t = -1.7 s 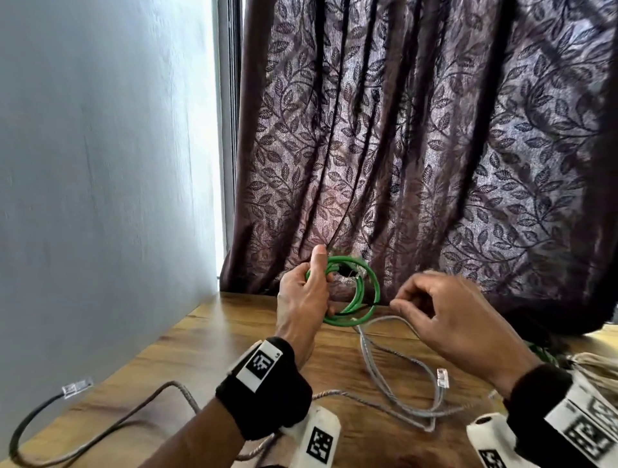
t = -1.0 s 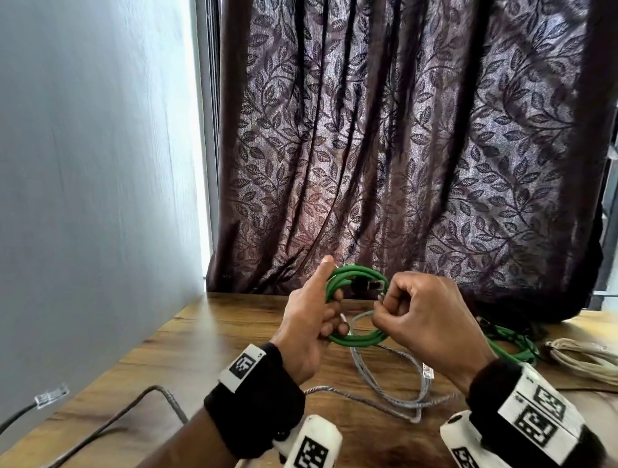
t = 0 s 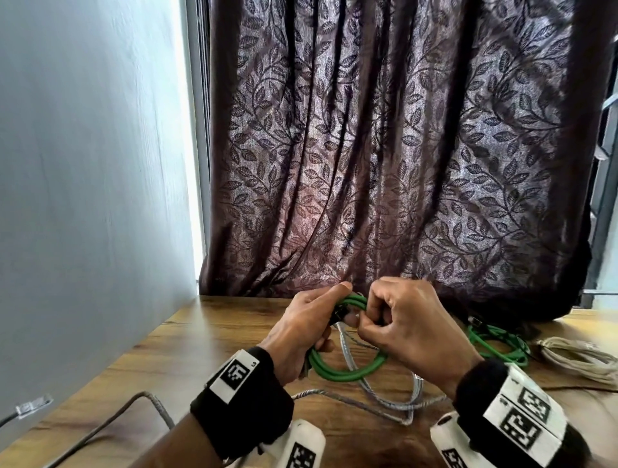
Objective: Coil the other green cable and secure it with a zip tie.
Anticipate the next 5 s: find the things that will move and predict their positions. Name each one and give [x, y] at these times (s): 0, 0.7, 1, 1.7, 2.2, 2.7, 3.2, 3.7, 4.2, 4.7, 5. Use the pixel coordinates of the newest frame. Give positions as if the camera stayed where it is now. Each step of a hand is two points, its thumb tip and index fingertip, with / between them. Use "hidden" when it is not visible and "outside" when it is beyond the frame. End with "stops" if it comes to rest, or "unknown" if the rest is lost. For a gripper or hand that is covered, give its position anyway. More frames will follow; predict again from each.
coiled green cable: [348, 340] [336, 320] [336, 313] [329, 325] [340, 348] [340, 336] [342, 344] [341, 344] [344, 346] [345, 354] [345, 356]
black zip tie: hidden hidden [340, 301] [345, 310] [351, 301] [358, 292] [370, 303] [369, 297] [371, 298] [379, 304] [381, 305]
left hand: [347, 281]/[357, 302] [329, 265]/[332, 275] [325, 258]/[329, 272] [322, 266]/[336, 293] [346, 281]/[355, 285] [335, 280]/[346, 281] [346, 278]/[357, 278] [345, 279]/[357, 277] [347, 280]/[359, 276] [355, 285]/[366, 277] [355, 286]/[367, 278]
right hand: [358, 321]/[381, 329] [351, 316]/[358, 310] [351, 308]/[373, 299] [339, 329]/[360, 334] [346, 338]/[354, 331] [367, 281]/[394, 245] [383, 278]/[367, 262] [391, 270]/[372, 251] [393, 270]/[382, 254] [382, 270]/[385, 260] [378, 277]/[381, 269]

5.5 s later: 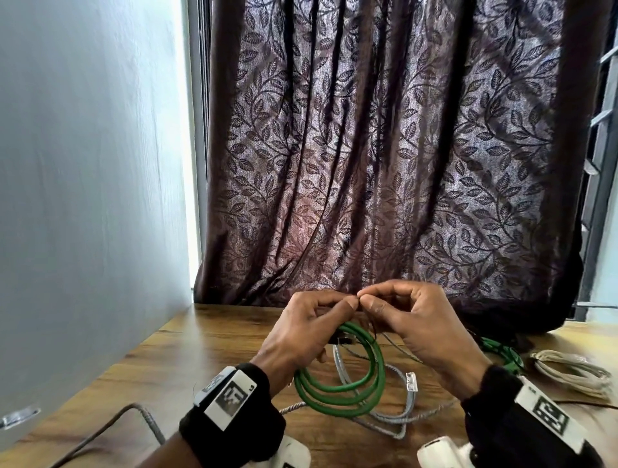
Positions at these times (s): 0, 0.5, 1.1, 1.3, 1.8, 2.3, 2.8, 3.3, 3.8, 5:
coiled green cable: [340, 371] [344, 369] [351, 375] [362, 380] [377, 390] [384, 397] [373, 385] [360, 380] [351, 368] [339, 331]
black zip tie: [371, 326] [367, 293] [369, 313] [374, 318] [380, 318] [390, 325] [378, 313] [366, 289] [391, 311] [394, 304]
left hand: [353, 298]/[363, 303] [356, 299]/[356, 311] [363, 307]/[364, 319] [371, 313]/[373, 328] [379, 315]/[385, 334] [392, 333]/[399, 349] [371, 309]/[376, 333] [336, 279]/[366, 328] [344, 282]/[343, 333] [303, 268]/[322, 308]
right hand: [364, 300]/[360, 297] [395, 273]/[390, 270] [368, 297]/[366, 301] [379, 295]/[377, 297] [387, 291]/[385, 292] [391, 301]/[392, 302] [390, 280]/[387, 282] [345, 307]/[347, 304] [351, 324]/[361, 321] [356, 308]/[370, 291]

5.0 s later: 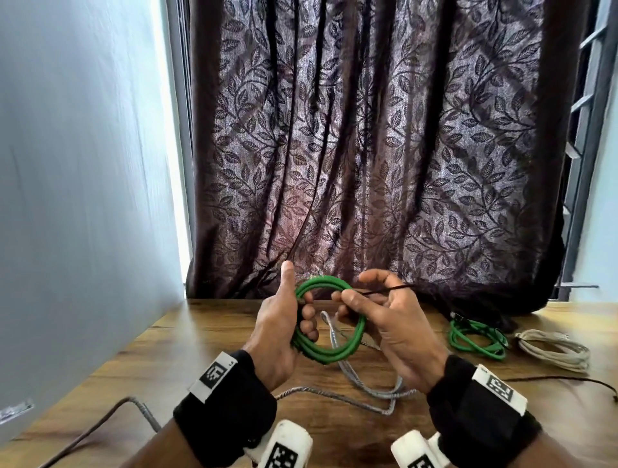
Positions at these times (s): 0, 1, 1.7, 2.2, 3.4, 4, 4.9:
coiled green cable: [328, 319] [340, 355] [355, 369] [338, 353] [337, 352] [339, 359] [341, 357]
black zip tie: [381, 290] [367, 280] [374, 276] [341, 280] [341, 294] [351, 304] [369, 298]
left hand: [291, 259]/[311, 298] [338, 293]/[347, 300] [358, 306]/[351, 319] [332, 297]/[324, 304] [335, 295]/[327, 301] [340, 299]/[337, 309] [338, 297]/[346, 308]
right hand: [345, 296]/[358, 279] [348, 295]/[349, 291] [361, 284]/[360, 289] [403, 262]/[360, 255] [352, 300]/[356, 292] [356, 319]/[352, 310] [356, 318]/[366, 308]

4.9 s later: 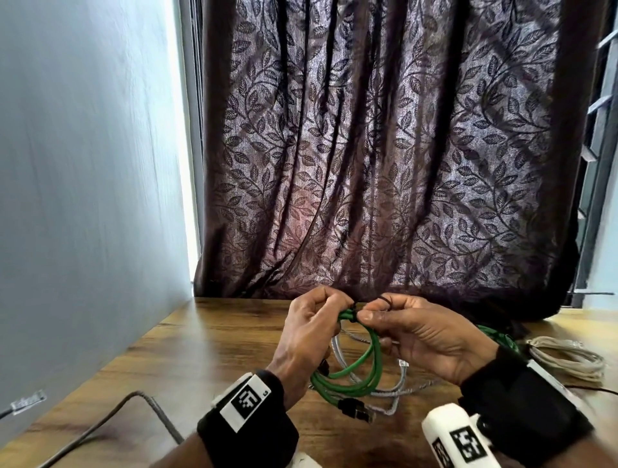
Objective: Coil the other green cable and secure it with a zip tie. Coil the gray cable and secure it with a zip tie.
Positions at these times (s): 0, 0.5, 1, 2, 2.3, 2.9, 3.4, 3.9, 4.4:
coiled green cable: [348, 359] [341, 350] [343, 350] [347, 351] [348, 343] [426, 305] outside outside outside
black zip tie: [377, 300] [366, 290] [351, 297] [348, 303] [350, 295] [412, 246] hidden hidden hidden
left hand: [346, 298]/[353, 309] [336, 292]/[340, 297] [338, 293]/[338, 298] [333, 283]/[335, 298] [321, 276]/[324, 288] [314, 262]/[329, 282] [351, 286]/[363, 305] [349, 288]/[362, 309] [353, 283]/[366, 306]
right hand: [363, 320]/[373, 310] [373, 306]/[367, 293] [369, 309]/[365, 298] [360, 318]/[357, 303] [377, 321]/[368, 306] [457, 276]/[442, 257] outside outside outside

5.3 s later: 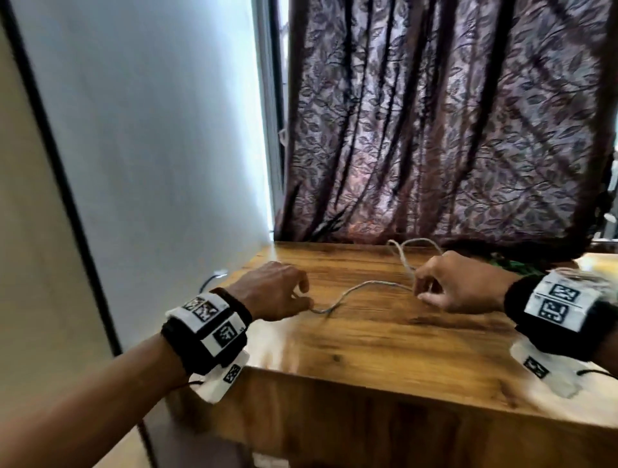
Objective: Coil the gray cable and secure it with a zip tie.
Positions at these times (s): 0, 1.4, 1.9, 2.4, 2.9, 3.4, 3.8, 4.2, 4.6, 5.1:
gray cable: [367, 284] [362, 247] [359, 254] [381, 296] [373, 225] [386, 180] [359, 164] [355, 244] [350, 294] [384, 242]
left hand: [317, 299]/[307, 287] [331, 288]/[341, 286] [360, 315]/[353, 316] [356, 299]/[338, 310] [377, 231]/[392, 252] [390, 200]/[406, 200] [362, 191]/[381, 204] [293, 197]/[297, 190] [316, 197]/[297, 190] [381, 235]/[341, 268]
right hand: [417, 297]/[418, 298] [343, 372]/[332, 332] [364, 314]/[366, 319] [429, 293]/[425, 296] [490, 207]/[488, 214] [389, 193]/[366, 212] [382, 202]/[369, 230] [389, 259]/[410, 291] [393, 282]/[426, 309] [368, 259]/[400, 294]

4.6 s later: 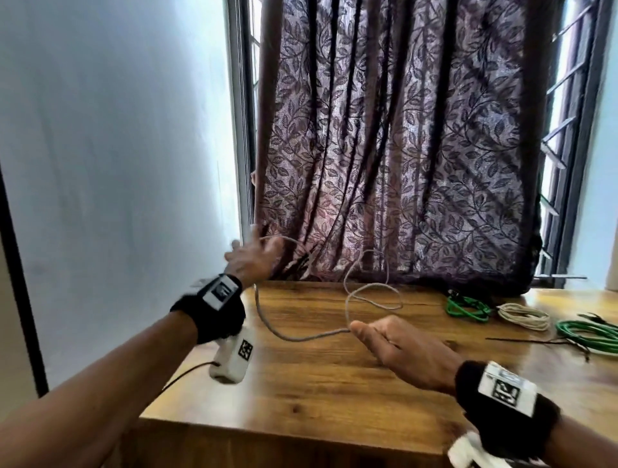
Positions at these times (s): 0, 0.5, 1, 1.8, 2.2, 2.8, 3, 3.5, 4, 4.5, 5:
gray cable: [314, 337] [344, 285] [337, 287] [339, 293] [314, 292] [350, 307] [358, 305] [307, 298] [355, 309] [361, 268] [290, 279]
left hand: [280, 240]/[263, 232] [337, 281]/[302, 313] [290, 263]/[288, 264] [260, 272]/[275, 280] [365, 341]/[366, 337] [286, 295]/[287, 299] [265, 281]/[267, 287] [394, 341]/[381, 339] [304, 306]/[298, 313] [345, 296]/[337, 302] [393, 288]/[370, 295]
right hand: [350, 327]/[382, 353] [326, 304]/[357, 338] [360, 328]/[394, 358] [397, 336]/[425, 358] [378, 351]/[388, 353] [428, 335]/[459, 343] [457, 341]/[491, 352] [388, 341]/[408, 345] [452, 343]/[484, 349] [384, 288]/[423, 291] [395, 234]/[394, 247]

